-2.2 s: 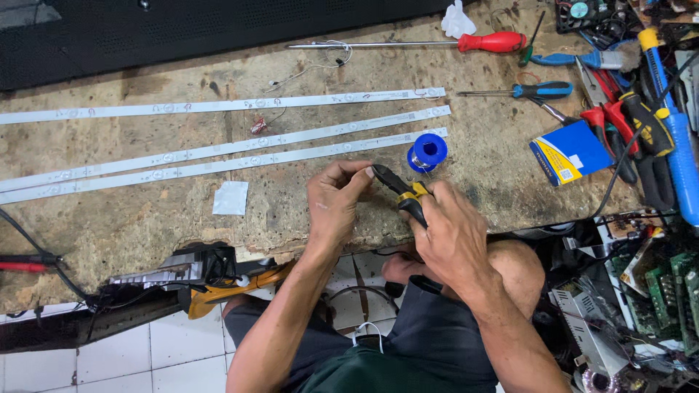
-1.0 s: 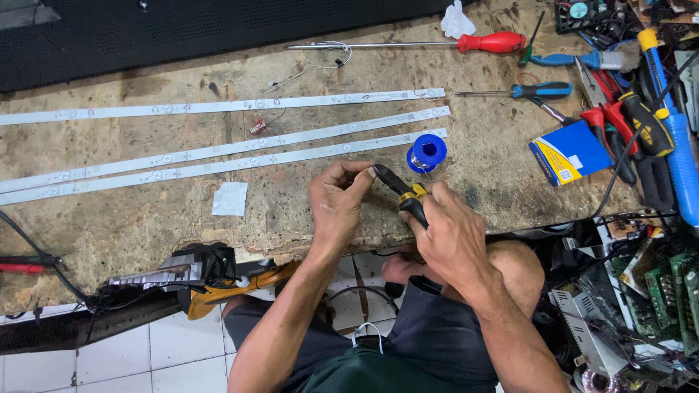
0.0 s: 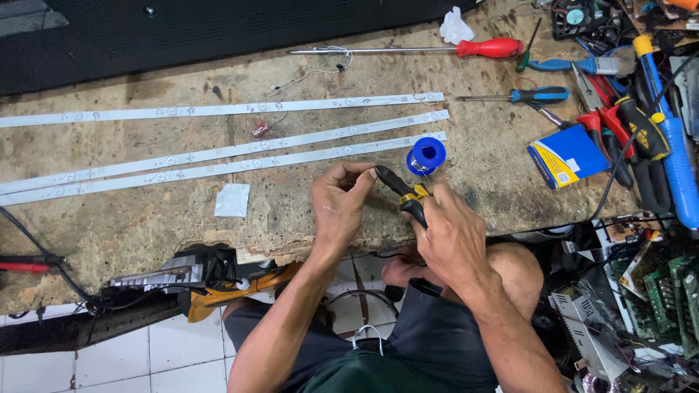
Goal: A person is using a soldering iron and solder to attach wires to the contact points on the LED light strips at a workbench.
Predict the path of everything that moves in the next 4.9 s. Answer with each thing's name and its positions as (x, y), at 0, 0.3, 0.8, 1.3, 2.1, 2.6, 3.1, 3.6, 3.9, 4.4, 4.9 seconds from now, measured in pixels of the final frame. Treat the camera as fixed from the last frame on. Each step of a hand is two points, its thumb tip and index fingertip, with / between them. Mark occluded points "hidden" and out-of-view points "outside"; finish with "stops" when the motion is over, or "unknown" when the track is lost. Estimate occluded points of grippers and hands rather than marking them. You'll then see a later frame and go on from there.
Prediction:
yellow and black cutting pliers: (407, 196) (406, 196) (407, 196) (409, 196) (412, 196) (422, 186) (413, 195) (403, 204) (419, 190) (411, 181) (407, 180)
short thin wire: (374, 169) (372, 169) (374, 170) (374, 171) (375, 173) (383, 181) (375, 173) (366, 184) (382, 184) stops
left hand: (374, 172)/(374, 166) (373, 172)/(372, 167) (373, 171)/(372, 165) (372, 173)/(372, 167) (372, 176)/(373, 172) (373, 181)/(375, 177) (375, 175)/(374, 169) (361, 187)/(363, 183) (370, 189)/(373, 187) (380, 184)/(377, 184) (380, 183)/(375, 181)
right hand: (407, 217)/(428, 217) (406, 219)/(425, 216) (398, 214)/(421, 215) (402, 212)/(427, 214) (418, 214)/(431, 212) (415, 204)/(431, 204) (407, 211)/(428, 208) (400, 221)/(416, 220) (411, 215)/(411, 218) (381, 202)/(390, 192) (391, 192)/(391, 191)

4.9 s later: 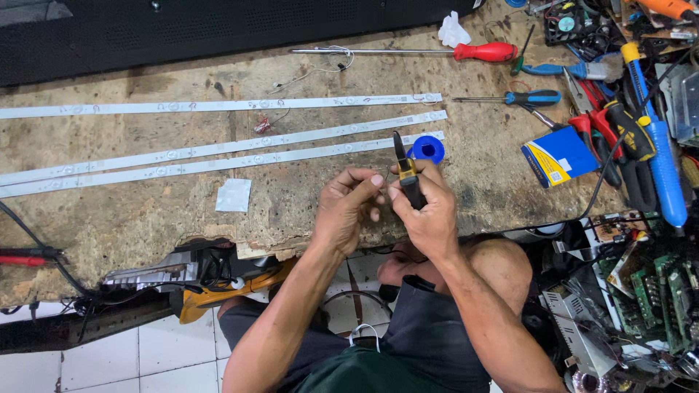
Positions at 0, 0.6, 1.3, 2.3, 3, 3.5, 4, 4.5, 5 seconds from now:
yellow and black cutting pliers: (407, 176) (408, 171) (402, 188) stops
short thin wire: (386, 183) (353, 167) (363, 168) stops
left hand: (380, 179)/(375, 178) (349, 168)/(347, 168) (359, 173)/(359, 167) (366, 169)/(363, 163) stops
right hand: (391, 187)/(392, 187) (396, 186)/(398, 187) (395, 201)/(405, 199) (391, 207)/(413, 207) (391, 204)/(409, 206) (392, 208)/(409, 207) (392, 208)/(411, 206) stops

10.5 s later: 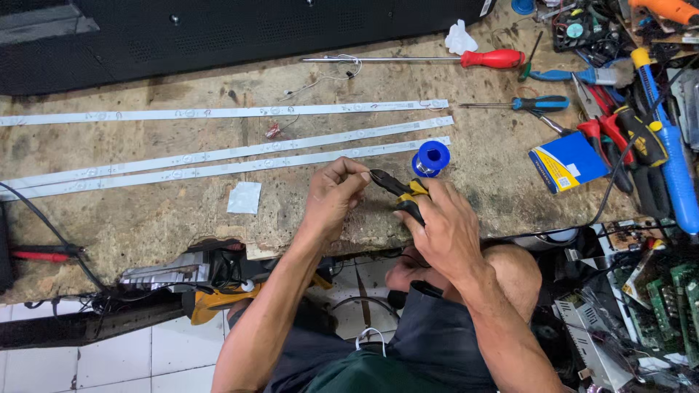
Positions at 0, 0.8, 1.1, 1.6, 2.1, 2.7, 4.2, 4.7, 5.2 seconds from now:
yellow and black cutting pliers: (406, 198) (412, 196) (407, 200) (418, 177) (412, 173) (411, 175) (502, 148) stops
short thin wire: (370, 174) (374, 188) (375, 177) (385, 185) (390, 195) (389, 196) (394, 186) stops
orange-handled soldering iron: (659, 7) (659, 7) (659, 7) (659, 7) hidden hidden hidden hidden (539, 263)
left hand: (367, 177)/(370, 173) (370, 186)/(372, 185) (369, 182)/(370, 175) (376, 186)/(383, 178) (388, 196)/(390, 188) (385, 195)/(385, 190) (390, 204)/(394, 206) (404, 205)/(401, 204) (408, 206)/(409, 204)
right hand: (395, 211)/(418, 210) (398, 219)/(405, 224) (399, 217)/(407, 216) (396, 197)/(396, 191) (395, 194)/(393, 194) (395, 198)/(392, 196) (540, 64)/(543, 59) (689, 18)/(675, 17) (548, 289)/(554, 276)

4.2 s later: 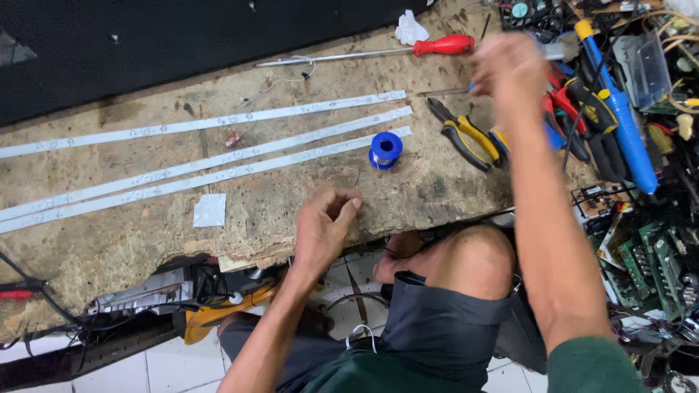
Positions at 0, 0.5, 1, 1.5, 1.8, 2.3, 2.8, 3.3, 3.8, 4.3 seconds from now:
orange-handled soldering iron: hidden hidden (491, 240) (462, 248) (457, 246) stops
left hand: (356, 201)/(360, 202) (370, 200)/(369, 199) (375, 201)/(376, 198) (376, 204)/(376, 204) stops
right hand: (482, 48)/(484, 42) outside (515, 264)/(519, 251) (476, 269)/(477, 257) (473, 267)/(475, 255) (470, 267)/(472, 254) (470, 266)/(474, 252) (466, 264)/(469, 250) (465, 266)/(469, 251) (470, 268)/(473, 254)

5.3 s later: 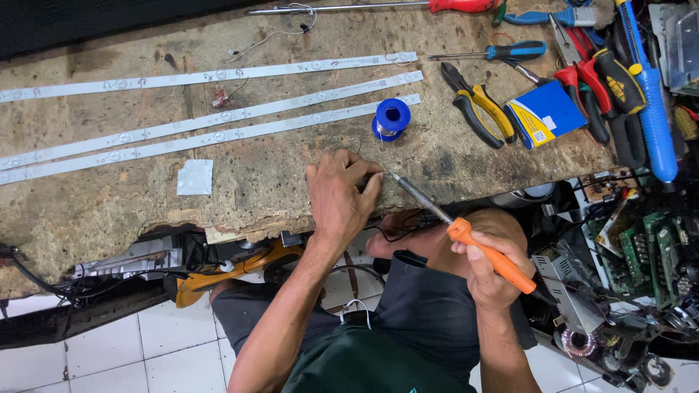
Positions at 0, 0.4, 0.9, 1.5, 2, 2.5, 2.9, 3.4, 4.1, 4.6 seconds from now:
orange-handled soldering iron: (460, 230) (459, 230) (460, 230) (457, 229) (457, 229) (455, 228) (457, 229) (479, 226) (472, 217) (467, 229)
right hand: (470, 249)/(474, 235) (467, 245)/(474, 232) (469, 245)/(475, 232) (466, 245)/(471, 230) (466, 244)/(472, 230) (465, 244)/(470, 231) (465, 243)/(472, 229) (489, 249)/(493, 238) (482, 246)/(487, 227) (475, 252)/(479, 236)

